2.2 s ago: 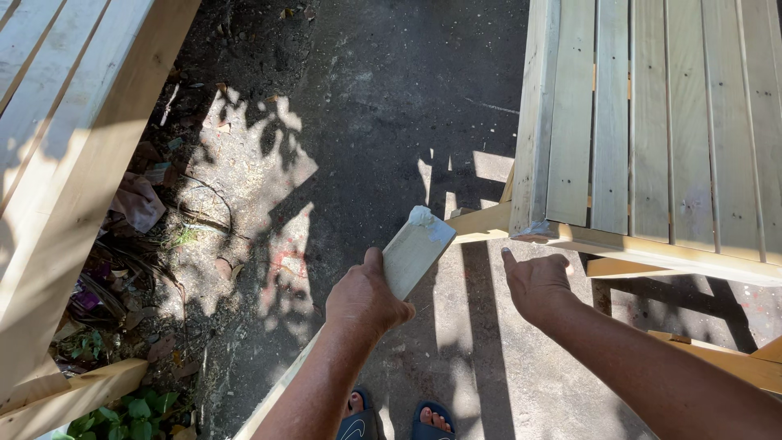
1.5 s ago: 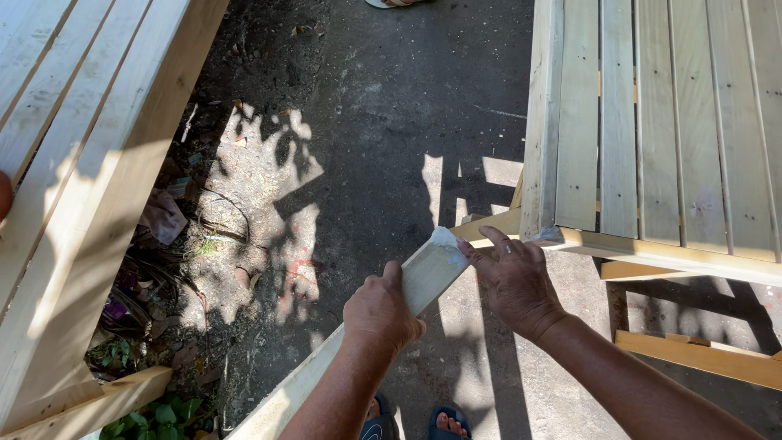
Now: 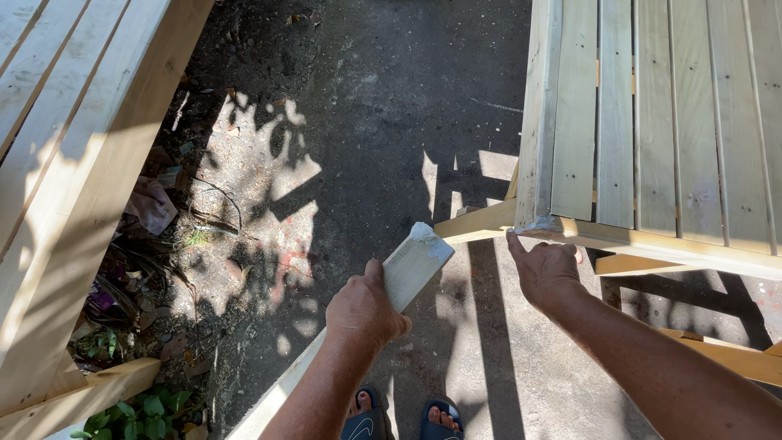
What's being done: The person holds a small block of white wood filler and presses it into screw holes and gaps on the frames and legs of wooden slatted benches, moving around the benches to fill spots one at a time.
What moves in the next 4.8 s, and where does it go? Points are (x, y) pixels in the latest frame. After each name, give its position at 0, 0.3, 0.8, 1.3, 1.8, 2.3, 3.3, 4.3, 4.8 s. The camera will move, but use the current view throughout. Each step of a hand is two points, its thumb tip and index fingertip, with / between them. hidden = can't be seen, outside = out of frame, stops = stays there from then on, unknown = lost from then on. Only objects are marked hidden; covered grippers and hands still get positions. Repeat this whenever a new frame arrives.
wooden plank with white filler on its tip: (402, 275) (402, 270) (407, 271) (412, 269) (406, 258) stops
left hand: (404, 329)/(378, 274) (403, 324)/(377, 269) (408, 322)/(382, 267) (413, 321)/(389, 268) (409, 308)/(386, 255) (401, 298)/(380, 247) stops
right hand: (533, 270)/(514, 228) (531, 279)/(505, 237) (510, 267)/(510, 243) (514, 262)/(522, 236) (505, 235)/(512, 229) (510, 246)/(513, 229) (502, 250)/(514, 227) (524, 271)/(508, 233) (542, 270)/(513, 231)

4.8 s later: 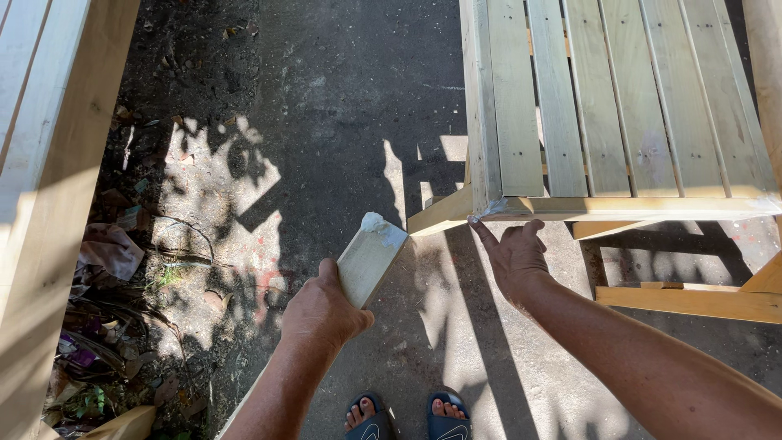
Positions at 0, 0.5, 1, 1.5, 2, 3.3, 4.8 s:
wooden plank with white filler on its tip: (357, 270) (353, 273) (358, 275) (355, 275) (360, 272) (406, 260) (409, 270)
left hand: (366, 321)/(335, 271) (364, 324)/(329, 277) (368, 324)/(335, 276) (364, 326)/(331, 275) (368, 324)/(337, 272) (416, 311)/(384, 263) (413, 320)/(386, 270)
right hand: (516, 256)/(479, 219) (486, 263)/(475, 211) (483, 260)/(474, 213) (472, 256)/(481, 224) (466, 243)/(471, 225) (492, 242)/(507, 216) (474, 275)/(447, 230)

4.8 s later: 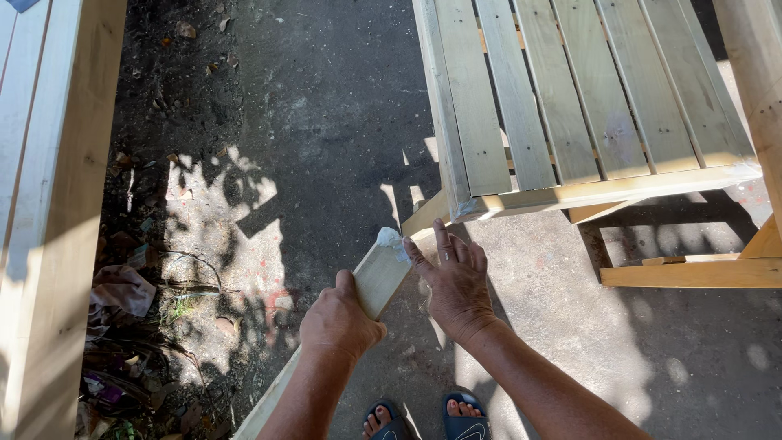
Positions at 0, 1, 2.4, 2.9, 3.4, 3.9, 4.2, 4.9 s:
wooden plank with white filler on its tip: (373, 284) (374, 293) (366, 287) (358, 280) (345, 269) (340, 265) (337, 266) (458, 291)
left hand: (380, 334)/(350, 286) (383, 339)/(353, 295) (372, 332)/(344, 289) (368, 327)/(336, 280) (353, 318)/(323, 273) (345, 314)/(316, 267) (343, 315)/(317, 268) (455, 329)/(433, 284)
right hand: (441, 281)/(406, 239) (446, 268)/(475, 215) (441, 251)/(486, 220) (445, 236)/(472, 218) (444, 246)/(467, 221) (436, 248)/(444, 218) (432, 253)/(442, 233) (540, 288)/(510, 241)

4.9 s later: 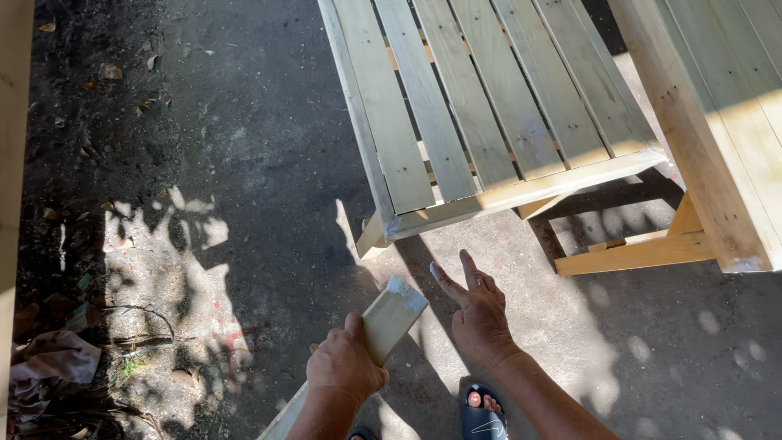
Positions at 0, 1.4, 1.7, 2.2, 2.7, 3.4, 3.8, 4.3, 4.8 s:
wooden plank with white filler on its tip: (382, 329) (499, 233) (483, 236) (486, 248) (489, 246) (484, 245) (486, 242) stops
left hand: (381, 374)/(355, 325) (491, 249)/(482, 225) (472, 252)/(466, 227) (477, 268)/(469, 242) (481, 266)/(472, 241) (476, 264)/(467, 239) stops
right hand: (469, 312)/(432, 264) (549, 215)/(562, 189) (537, 222)/(552, 199) (532, 233)/(559, 210) (527, 229)/(561, 208) (529, 231)/(558, 206) (525, 228)/(555, 205) (525, 237)/(505, 224) (541, 234)/(552, 208)

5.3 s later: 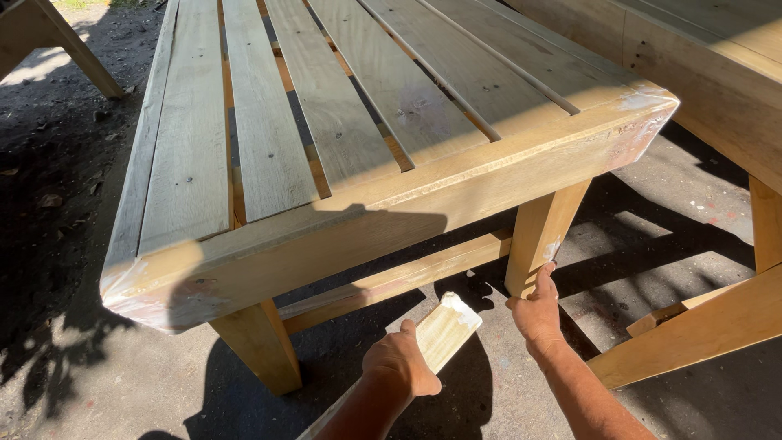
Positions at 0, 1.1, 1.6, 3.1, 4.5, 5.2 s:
wooden plank with white filler on its tip: (434, 343) (427, 344) (431, 344) (425, 351) (419, 343) (418, 342)
right hand: (502, 296)/(547, 247) (512, 291)/(552, 238) (509, 276)/(546, 233) (529, 316)/(528, 273) (512, 301)/(537, 275) (516, 285)/(537, 264)

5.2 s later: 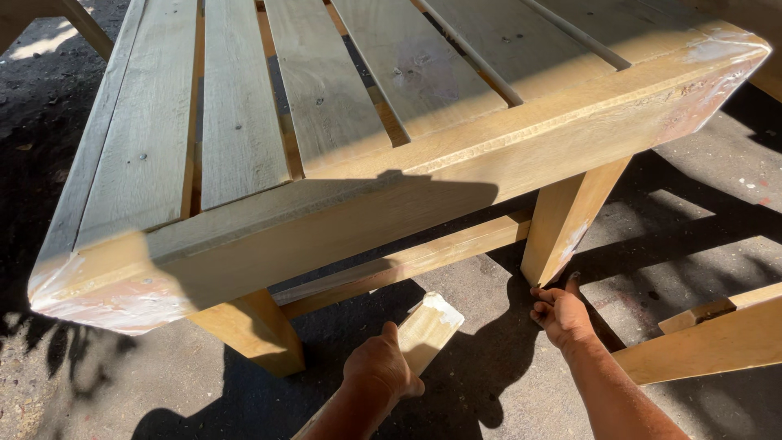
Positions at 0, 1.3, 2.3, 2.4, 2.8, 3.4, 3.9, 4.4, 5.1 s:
wooden plank with white filler on its tip: (417, 345) (438, 349) (438, 341) (436, 339) (431, 339) (442, 339) (440, 337) (436, 344) (361, 396)
left hand: (418, 392)/(384, 329) (435, 400)/(408, 341) (438, 385)/(409, 333) (437, 383)/(408, 330) (433, 386)/(403, 336) (443, 386)/(411, 334) (440, 385)/(410, 334) (438, 393)/(402, 330) outside/(328, 385)
right hand: (536, 282)/(563, 256) (486, 329)/(458, 294) (536, 288)/(555, 262) (531, 290)/(553, 260) (539, 291)/(554, 261) (536, 291)/(551, 266) (539, 283)/(545, 266) (520, 309)/(539, 263) (421, 322)/(381, 337)

